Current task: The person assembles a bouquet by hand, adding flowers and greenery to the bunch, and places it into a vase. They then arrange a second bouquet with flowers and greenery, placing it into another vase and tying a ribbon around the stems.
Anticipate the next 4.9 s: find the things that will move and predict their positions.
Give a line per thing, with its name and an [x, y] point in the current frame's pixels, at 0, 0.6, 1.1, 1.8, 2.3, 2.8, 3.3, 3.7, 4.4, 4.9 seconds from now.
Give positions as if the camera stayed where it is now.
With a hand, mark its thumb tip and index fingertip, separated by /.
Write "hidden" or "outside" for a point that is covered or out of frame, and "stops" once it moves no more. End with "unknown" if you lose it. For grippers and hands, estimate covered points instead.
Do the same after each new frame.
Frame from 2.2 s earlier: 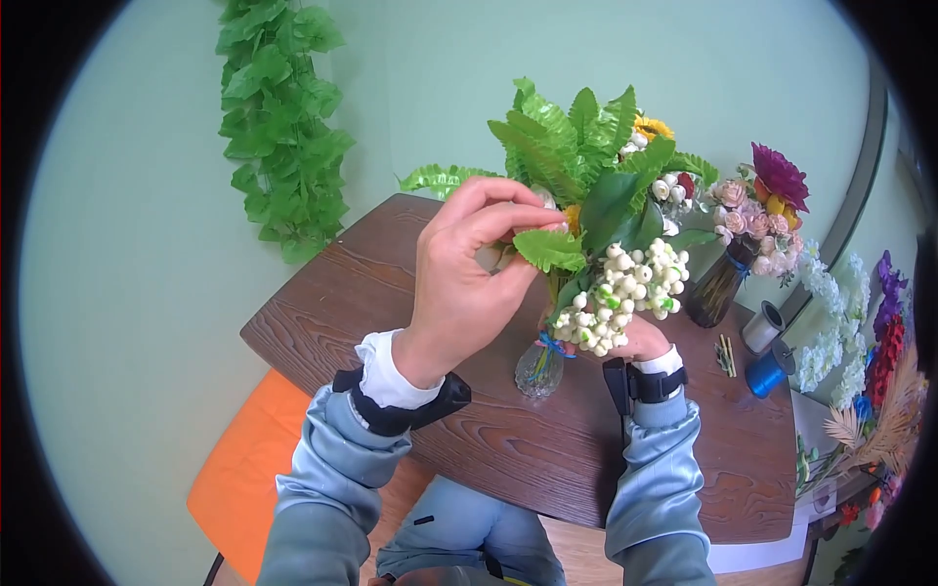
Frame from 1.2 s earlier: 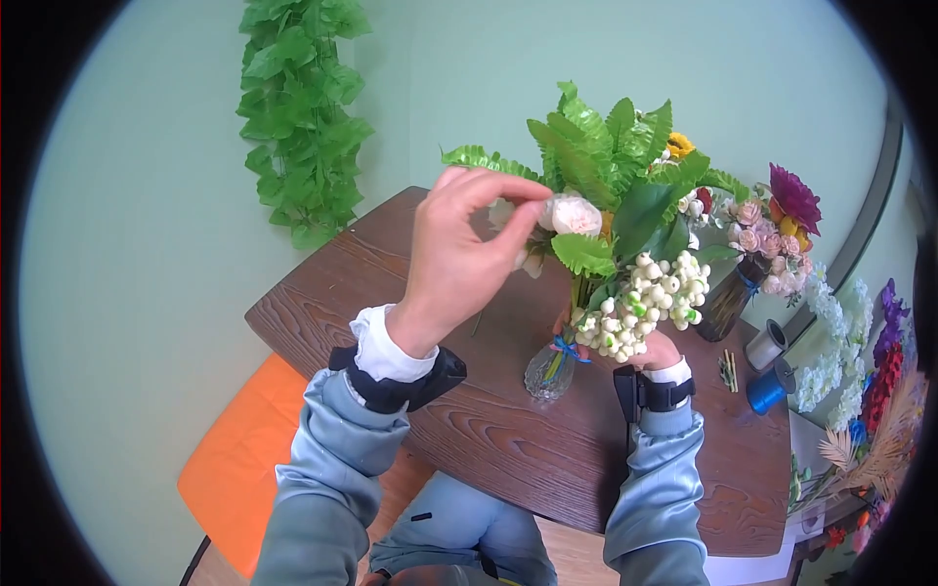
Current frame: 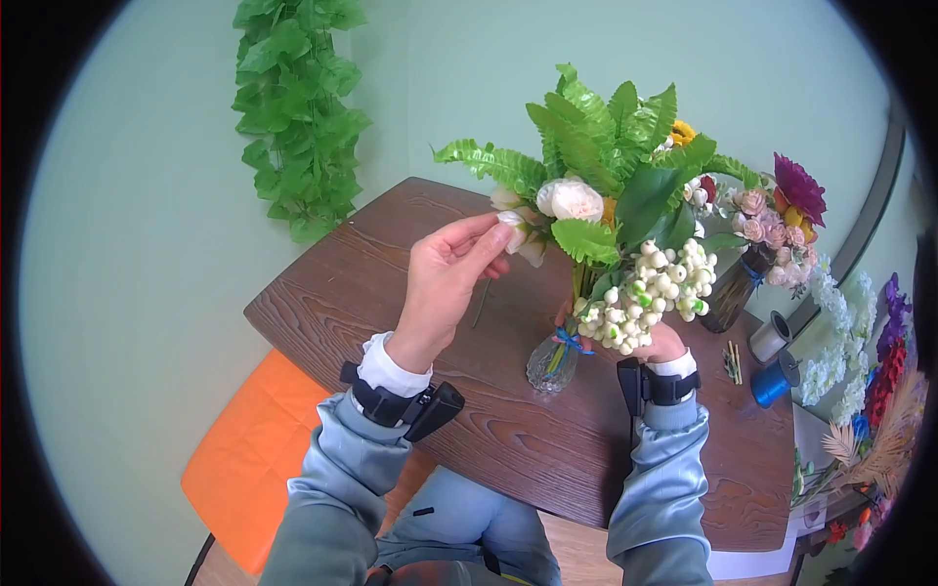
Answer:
left hand: [501, 232]/[509, 223] [540, 264]/[536, 237] [480, 217]/[483, 205] [504, 207]/[503, 197] [532, 162]/[482, 95] [573, 167]/[560, 152] [527, 175]/[509, 153] [589, 279]/[607, 248] [667, 378]/[711, 325] [652, 367]/[701, 323]
right hand: [577, 338]/[570, 317] [579, 335]/[572, 318] [582, 330]/[572, 316] [586, 328]/[578, 310] [579, 343]/[566, 314] [587, 343]/[570, 322] [585, 341]/[569, 318] [593, 350]/[576, 317] [590, 343]/[583, 327] [677, 305]/[675, 296]

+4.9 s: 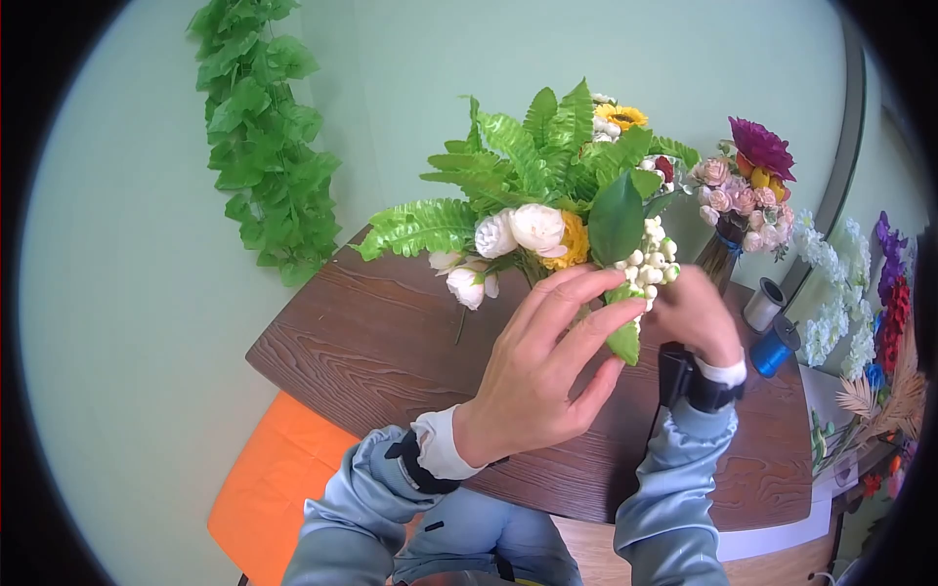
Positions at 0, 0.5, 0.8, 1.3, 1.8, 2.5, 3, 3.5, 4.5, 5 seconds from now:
bouquet of ferns, white berries and flowers: [557, 223] [571, 225] [574, 226] [574, 223] [578, 222] [576, 219] [576, 221] [573, 226] stops
left hand: [600, 357]/[638, 306] [604, 359]/[640, 320] [590, 369]/[636, 333] [560, 274]/[570, 207] [543, 276]/[556, 216] [549, 291]/[612, 230] [561, 322]/[609, 245] [536, 285]/[566, 203] [572, 347]/[594, 332] [565, 346]/[580, 310]
right hand: [641, 291]/[639, 282] [625, 268]/[645, 245] [618, 266]/[640, 256] [630, 257]/[648, 252] [633, 257]/[650, 253] [630, 261]/[644, 249] [629, 261]/[649, 255] [628, 259]/[657, 262] [670, 280]/[674, 251] [658, 278]/[662, 250]

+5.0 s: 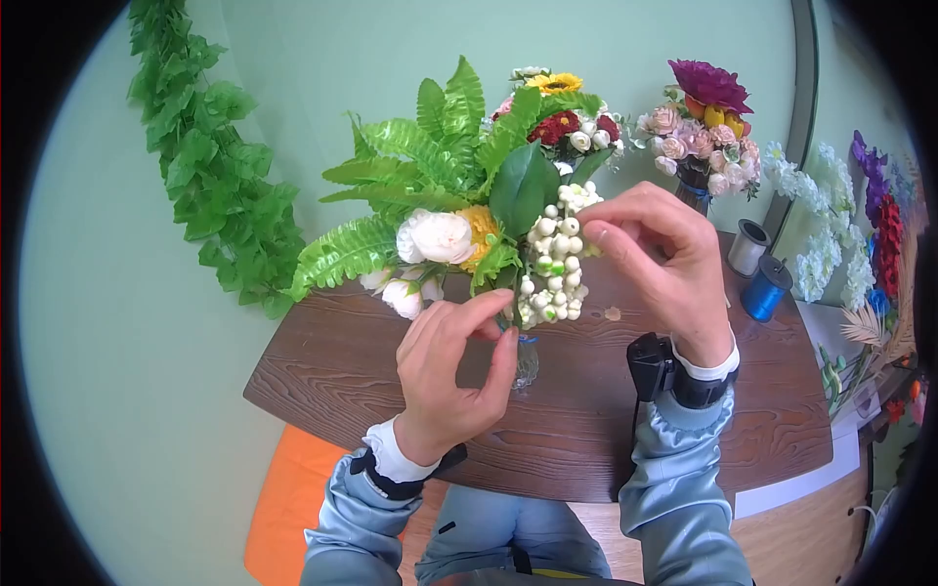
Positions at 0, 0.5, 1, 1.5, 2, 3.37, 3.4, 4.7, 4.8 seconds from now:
bouquet of ferns, white berries and flowers: [484, 212] [482, 215] [491, 213] [502, 202] [543, 187] [564, 198] [565, 198] [553, 198] [557, 201]
small clear glass vase with blue ribbon: [525, 365] [525, 365] [509, 364] [500, 361] [513, 350] [513, 361] [511, 361] [523, 342] [526, 344]
left hand: [505, 334]/[503, 296] [476, 331]/[465, 307] [507, 326]/[493, 308] [493, 327]/[465, 298] [462, 303]/[416, 250] [434, 211]/[428, 194] [442, 206]/[438, 190] [479, 220]/[474, 190] [481, 230]/[477, 192]
right hand: [590, 244]/[588, 214] [631, 193]/[625, 173] [543, 312]/[532, 281] [514, 311]/[520, 310] [519, 303]/[525, 296] [530, 304]/[539, 301] [531, 305]/[540, 302] [553, 307]/[541, 288] [559, 302]/[547, 283]

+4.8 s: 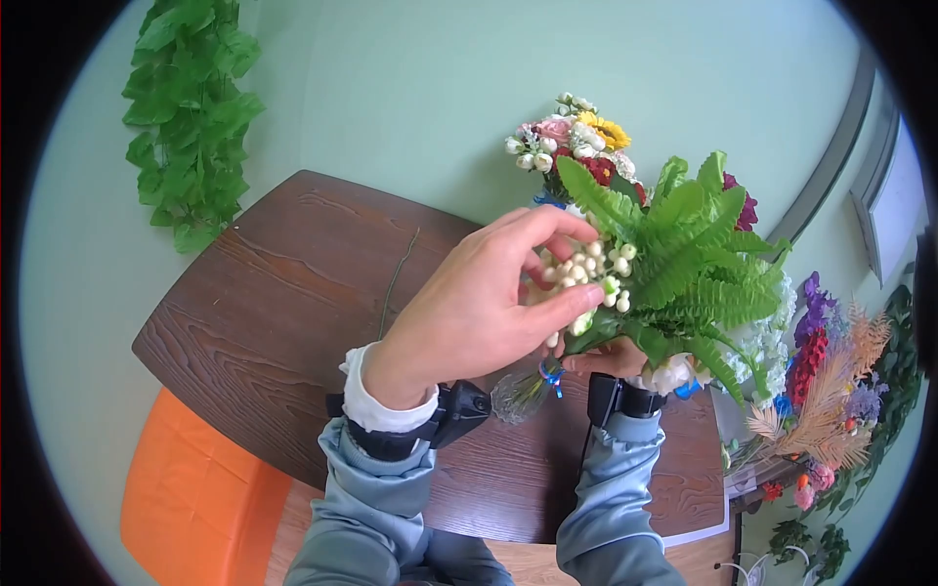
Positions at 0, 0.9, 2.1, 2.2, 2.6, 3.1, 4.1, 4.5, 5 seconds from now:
small clear glass vase with blue ribbon: [522, 394] [542, 388] [554, 391] [554, 392] [561, 393] [559, 399] [547, 400] [544, 402] [547, 409]
left hand: [592, 293]/[589, 244] [595, 303]/[602, 281] [612, 312]/[624, 302] [610, 313]/[622, 303] [606, 308]/[614, 303] [626, 303]/[624, 284] [591, 267]/[585, 247] [595, 295]/[593, 271] [586, 279]/[585, 256]
right hand: [567, 360]/[559, 337] [577, 333]/[572, 311] [594, 319]/[592, 296] [595, 321]/[594, 299] [603, 325]/[603, 302] [603, 324]/[604, 303] [600, 320]/[601, 299] [601, 315]/[603, 294] [662, 323]/[670, 301]

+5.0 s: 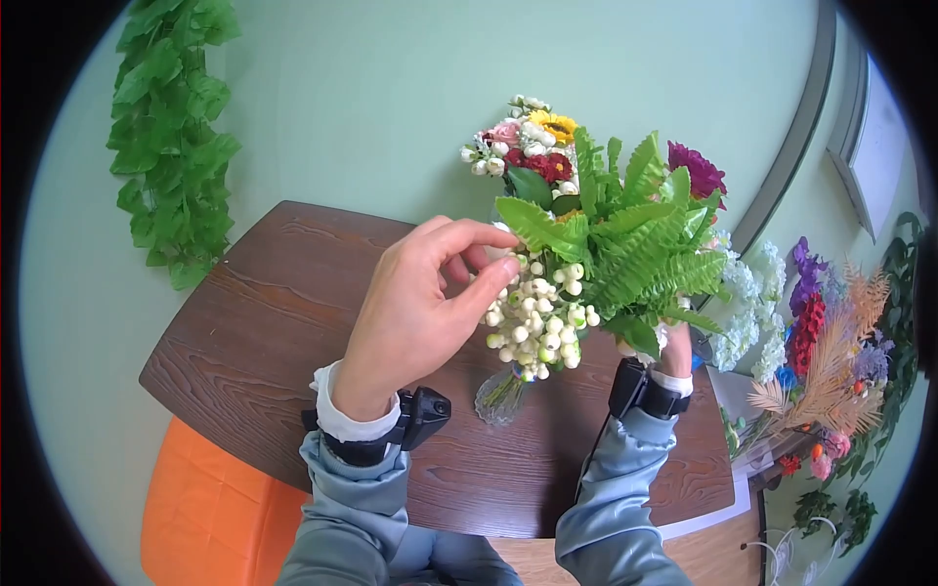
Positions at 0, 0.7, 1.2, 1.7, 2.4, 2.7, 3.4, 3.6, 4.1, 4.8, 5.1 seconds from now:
left hand: [510, 271]/[510, 249] [513, 355]/[524, 308] [534, 345]/[532, 310] [539, 343]/[545, 307] [534, 350]/[546, 311] [526, 338]/[542, 303] [517, 354]/[510, 322] [521, 337]/[522, 309] [525, 331]/[538, 297] [535, 322]/[540, 298] [536, 326]/[540, 304]
right hand: [638, 308]/[644, 285] [552, 375]/[576, 337] [561, 346]/[580, 313] [575, 348]/[585, 317] [594, 326]/[598, 298] [596, 330]/[603, 306] [610, 323]/[612, 302] [611, 328]/[612, 302] [588, 363]/[593, 315] [602, 340]/[613, 314] [594, 352]/[606, 318]

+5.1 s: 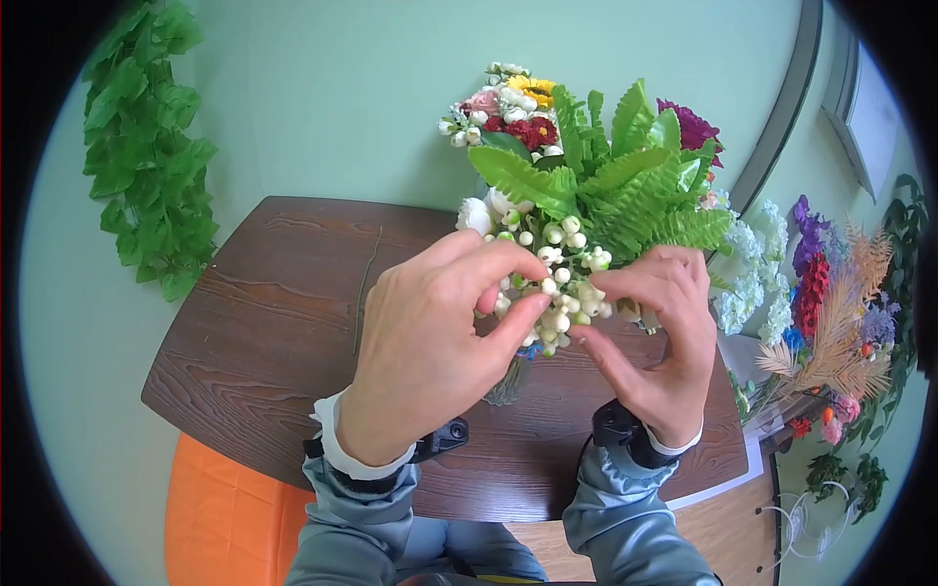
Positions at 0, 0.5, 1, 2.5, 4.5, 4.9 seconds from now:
left hand: [525, 303]/[527, 279] [524, 283]/[527, 255] [498, 272]/[503, 248] [487, 339]/[504, 251] [492, 259]/[482, 224] [489, 258]/[477, 221]
right hand: [592, 327]/[602, 289] [593, 330]/[594, 289] [574, 343]/[568, 263] [630, 315]/[606, 287] unknown

